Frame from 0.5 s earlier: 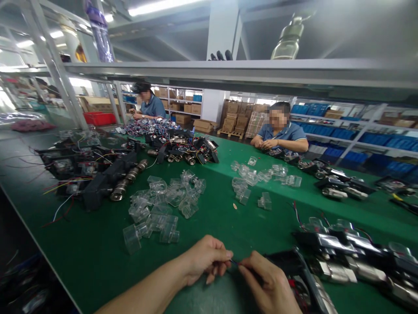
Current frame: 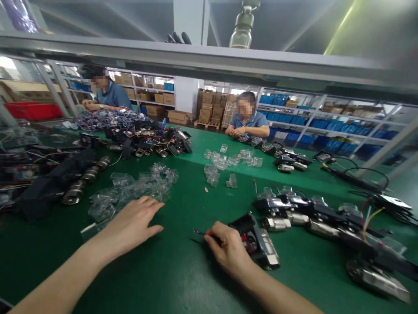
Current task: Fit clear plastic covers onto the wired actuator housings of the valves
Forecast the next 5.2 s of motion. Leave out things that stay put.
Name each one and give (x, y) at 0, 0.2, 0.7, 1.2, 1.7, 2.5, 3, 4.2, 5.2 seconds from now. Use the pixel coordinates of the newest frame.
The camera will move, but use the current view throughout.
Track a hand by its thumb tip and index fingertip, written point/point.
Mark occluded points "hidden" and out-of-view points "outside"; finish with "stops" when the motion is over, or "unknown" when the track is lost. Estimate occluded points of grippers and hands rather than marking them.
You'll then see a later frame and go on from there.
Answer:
clear plastic cover: (143, 220) (145, 220) (187, 207) (195, 218) (200, 222) (202, 223) stops
left hand: (162, 224)/(167, 206) (140, 228)/(157, 212) (182, 198)/(189, 200) (188, 207)/(199, 211) (196, 208)/(203, 212) (198, 211)/(205, 214) (199, 211)/(207, 217) (202, 215)/(206, 216) (202, 215)/(207, 216)
right hand: (208, 234)/(206, 242) (207, 235)/(205, 242) (208, 235)/(206, 240) (208, 232)/(207, 238) (209, 234)/(208, 240) (211, 232)/(210, 237) (210, 232)/(210, 239) (212, 238)/(210, 241) (211, 231)/(211, 233)

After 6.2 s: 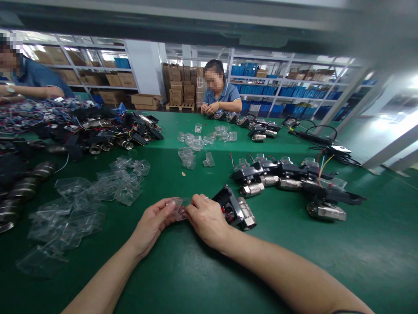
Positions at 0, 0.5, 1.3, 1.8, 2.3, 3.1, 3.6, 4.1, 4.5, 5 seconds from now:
right hand: (187, 211)/(190, 213) (189, 206)/(189, 209) (184, 217)/(187, 216) (194, 209)/(186, 209) (198, 213)/(191, 215) (194, 214)/(191, 216) (194, 213)/(191, 213) (203, 214)/(189, 204) (203, 208)/(198, 211) (201, 208)/(196, 211)

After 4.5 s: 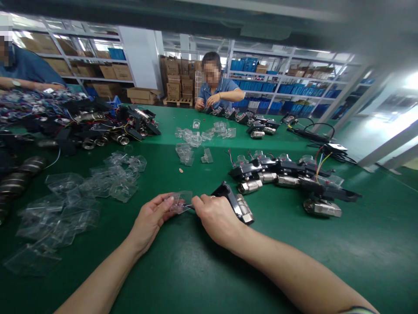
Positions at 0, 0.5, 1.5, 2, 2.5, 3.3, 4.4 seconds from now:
valve with black wired actuator housing: (232, 203) (232, 203) (232, 204) (232, 204) (232, 204) (233, 203) (217, 217)
clear plastic cover: (182, 201) (182, 202) (181, 202) (181, 203) (181, 202) (180, 204) (205, 210)
left hand: (175, 196)/(177, 195) (174, 197)/(177, 195) (172, 195)/(178, 193) (172, 196)/(178, 193) (173, 196)/(179, 193) (180, 203)/(181, 195) (183, 225)/(183, 224)
right hand: (201, 204)/(196, 208) (199, 205)/(193, 208) (193, 204)/(191, 204) (195, 204)/(194, 205) (195, 205)/(193, 206) (182, 215)/(183, 193) (209, 217)/(197, 202)

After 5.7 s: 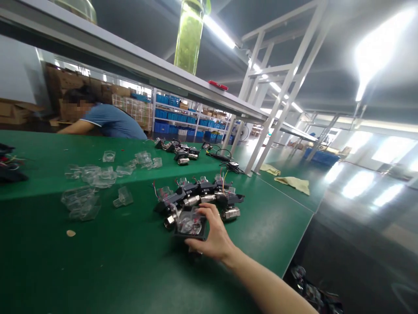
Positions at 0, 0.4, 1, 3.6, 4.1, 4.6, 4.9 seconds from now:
valve with black wired actuator housing: (193, 230) (201, 214) (209, 197) hidden (210, 199) stops
clear plastic cover: (190, 222) (197, 207) (204, 190) hidden hidden (203, 191) (203, 191)
valve with black housing and yellow wire: hidden hidden hidden outside outside (80, 273) (93, 281)

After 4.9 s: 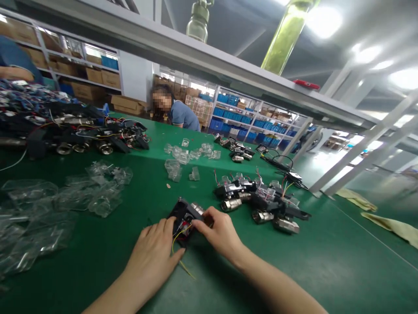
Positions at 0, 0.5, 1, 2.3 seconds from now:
valve with black housing and yellow wire: (186, 222) (185, 223) (193, 216) (196, 215)
left hand: (179, 244)/(176, 221) (170, 234)/(171, 240) (159, 232)/(161, 241) (150, 229)/(149, 232)
right hand: (194, 222)/(202, 223) (192, 244)/(181, 197) (199, 228)/(197, 195) (157, 222)/(157, 231)

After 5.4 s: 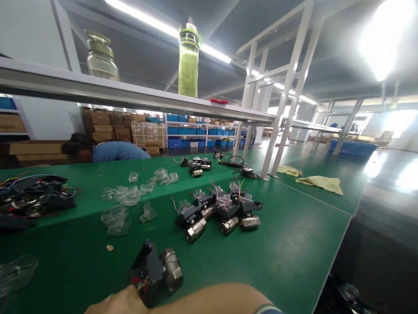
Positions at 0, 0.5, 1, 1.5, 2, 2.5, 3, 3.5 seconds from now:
valve with black wired actuator housing: (227, 214) (227, 214) (227, 214) (224, 204) (214, 180) (206, 171) (195, 165) (189, 162)
clear plastic cover: (224, 201) (224, 201) (224, 201) (220, 193) (212, 172) (205, 164) (194, 160) (189, 156)
valve with black housing and yellow wire: hidden (157, 268) (184, 248) (184, 248) hidden hidden hidden hidden
bunch of valves with covered black housings: (217, 209) (217, 209) (217, 209) (216, 199) (210, 177) (200, 169) (193, 162) (188, 161)

